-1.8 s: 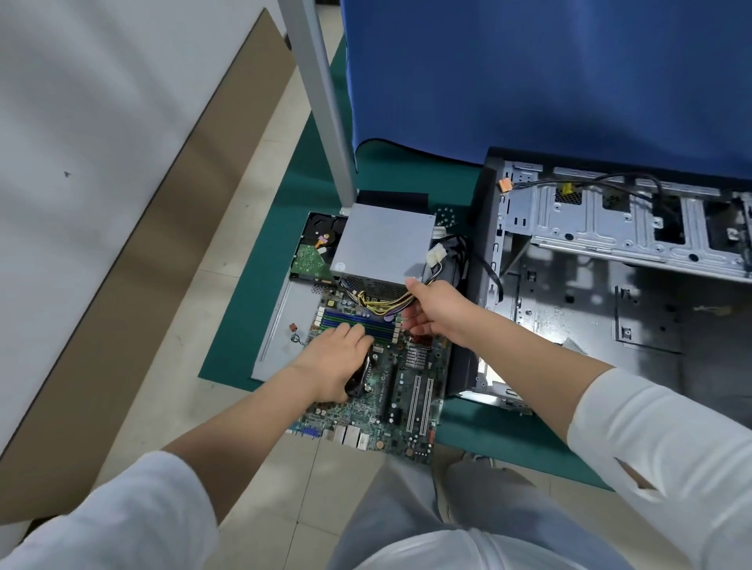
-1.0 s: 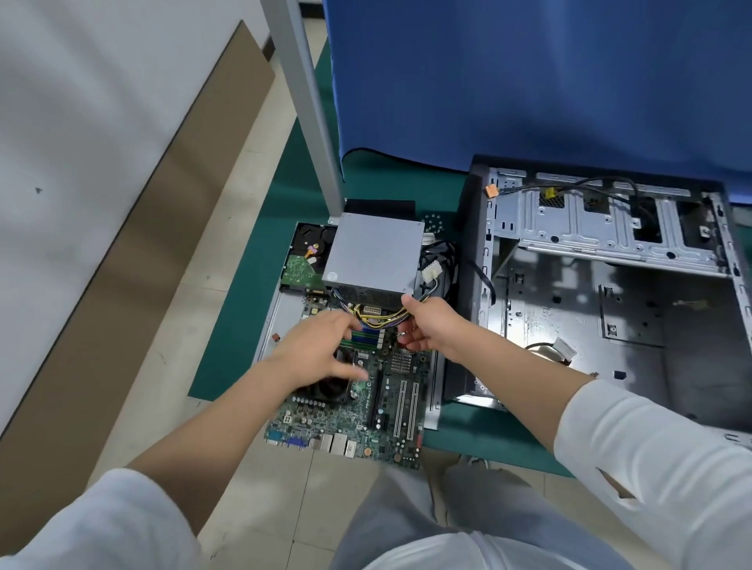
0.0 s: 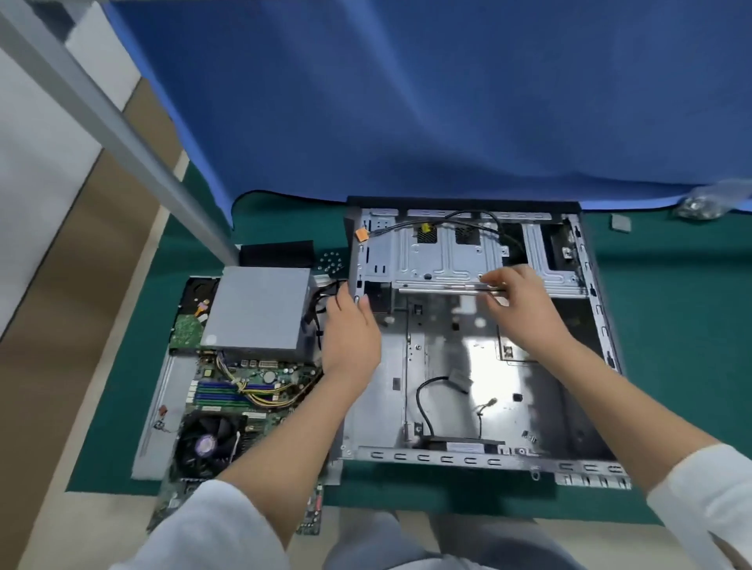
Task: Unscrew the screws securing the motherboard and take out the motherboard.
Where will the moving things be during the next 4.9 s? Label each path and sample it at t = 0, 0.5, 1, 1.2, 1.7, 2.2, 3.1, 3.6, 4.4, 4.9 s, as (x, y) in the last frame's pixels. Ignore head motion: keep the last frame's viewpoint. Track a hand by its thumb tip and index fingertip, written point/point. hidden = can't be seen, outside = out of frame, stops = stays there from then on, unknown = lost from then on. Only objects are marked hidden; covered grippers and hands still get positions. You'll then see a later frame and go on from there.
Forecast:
slim silver screwdriver: (452, 287) (445, 292) (543, 358) (576, 395) (616, 473) (627, 562) (633, 564) (627, 559) stops
left hand: (361, 295)/(345, 282) (359, 295)/(340, 287) (361, 310)/(331, 292) (423, 370)/(407, 343) (557, 469)/(580, 470) (607, 491)/(619, 496) (613, 492)/(628, 508) (610, 490)/(619, 498) (618, 494)/(613, 496) (603, 490)/(624, 493)
right hand: (481, 293)/(479, 283) (469, 290)/(481, 278) (523, 358)/(532, 368) (569, 392)/(567, 400) (590, 466)/(585, 475) (600, 521)/(596, 525) (606, 514)/(596, 522) (602, 511)/(595, 521) (602, 533)/(600, 537) (589, 532)/(604, 543)

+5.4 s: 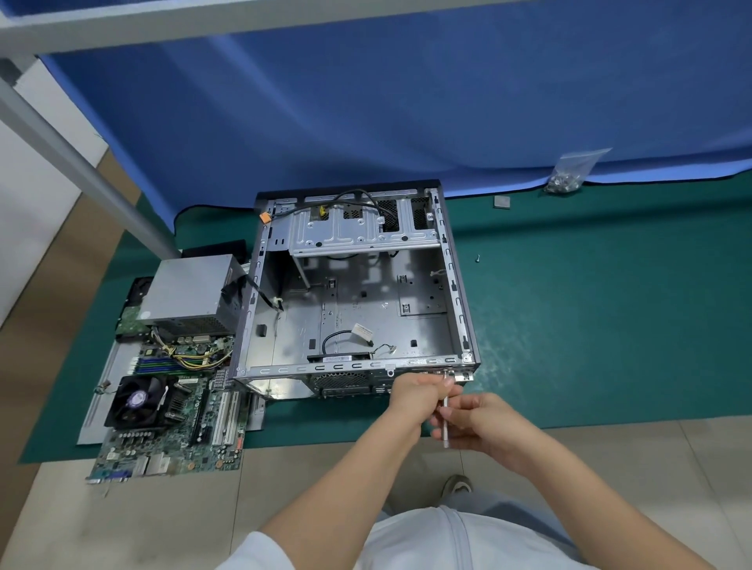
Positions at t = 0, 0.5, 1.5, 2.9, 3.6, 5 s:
slim silver screwdriver: (445, 418) (452, 421) (457, 416) (451, 414) (454, 413) (255, 251)
left hand: (455, 381)/(456, 385) (460, 381)/(451, 389) (456, 374)/(460, 386) (451, 373)/(453, 377) (450, 376)/(453, 376) (233, 261)/(252, 270)
right hand: (439, 413)/(433, 414) (437, 418)/(447, 416) (440, 415)/(450, 411) (443, 411)/(446, 417) (437, 418)/(461, 411) (238, 263)/(225, 260)

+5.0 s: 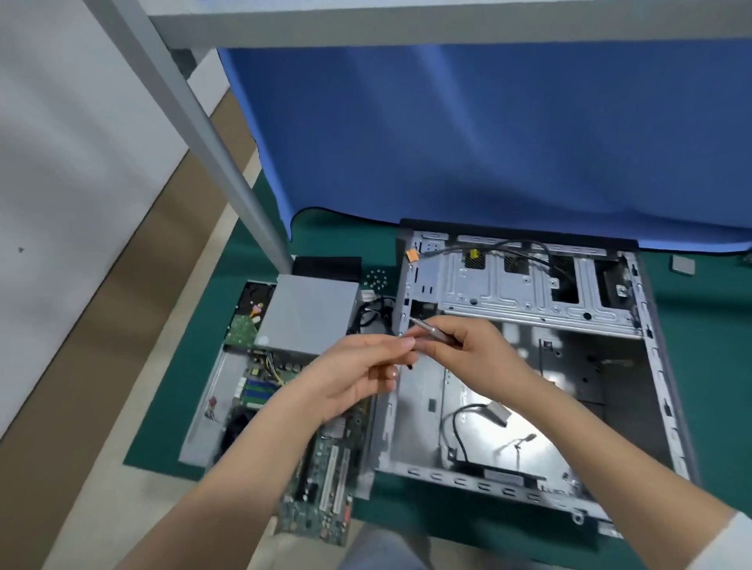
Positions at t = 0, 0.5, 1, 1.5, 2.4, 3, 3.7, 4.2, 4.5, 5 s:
slim silver screwdriver: (437, 333) (397, 312) (444, 271) (441, 278) (373, 260) (360, 300) (315, 308) (313, 319) stops
metal expansion slot latch: (612, 530) (612, 530) (612, 530) (612, 530) (612, 530) (612, 530) (612, 530) (612, 530) (612, 530) (611, 506)
left hand: (414, 346)/(423, 349) (379, 324)/(389, 325) (377, 272)/(380, 274) (371, 279)/(377, 275) (385, 256)/(392, 254) (365, 291)/(372, 291) (321, 306)/(310, 302) (356, 313)/(353, 306) (514, 439)/(515, 426) (656, 528)/(642, 523)
right hand: (412, 341)/(400, 338) (385, 317)/(364, 306) (440, 272)/(441, 280) (442, 286)/(444, 283) (377, 268)/(369, 266) (362, 311)/(363, 317) (391, 314)/(390, 310) (396, 319)/(394, 318) (518, 388)/(512, 389) (656, 515)/(646, 515)

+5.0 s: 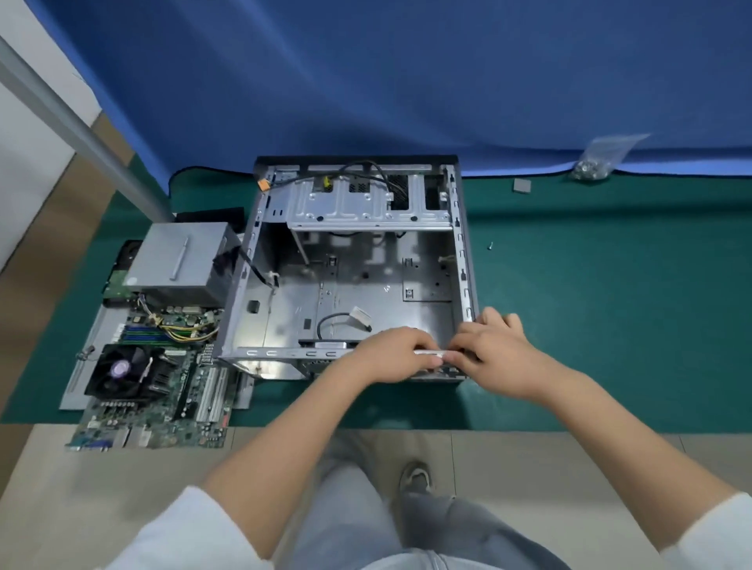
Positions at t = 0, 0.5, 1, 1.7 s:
left hand: (442, 358)/(439, 361) (443, 367)/(435, 357) (435, 373)/(439, 345) (429, 382)/(425, 344)
right hand: (440, 348)/(442, 355) (437, 357)/(439, 350) (445, 377)/(444, 352) (461, 385)/(457, 358)

